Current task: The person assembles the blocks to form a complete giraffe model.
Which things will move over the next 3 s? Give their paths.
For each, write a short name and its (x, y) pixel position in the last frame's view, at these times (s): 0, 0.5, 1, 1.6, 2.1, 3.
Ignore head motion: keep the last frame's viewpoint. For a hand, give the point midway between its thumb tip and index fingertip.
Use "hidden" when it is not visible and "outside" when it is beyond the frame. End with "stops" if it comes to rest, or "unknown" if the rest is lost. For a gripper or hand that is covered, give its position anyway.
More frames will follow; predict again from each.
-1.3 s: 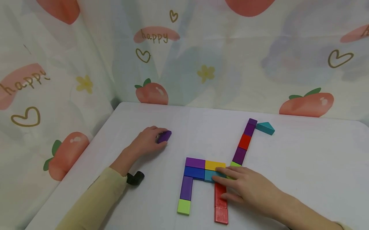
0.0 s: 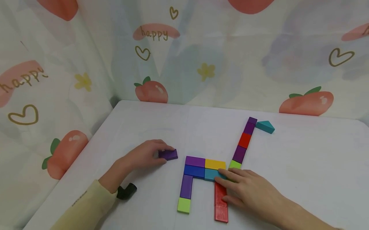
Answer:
purple triangular block: (169, 155) (174, 162) stops
left hand: (177, 156) (182, 163) stops

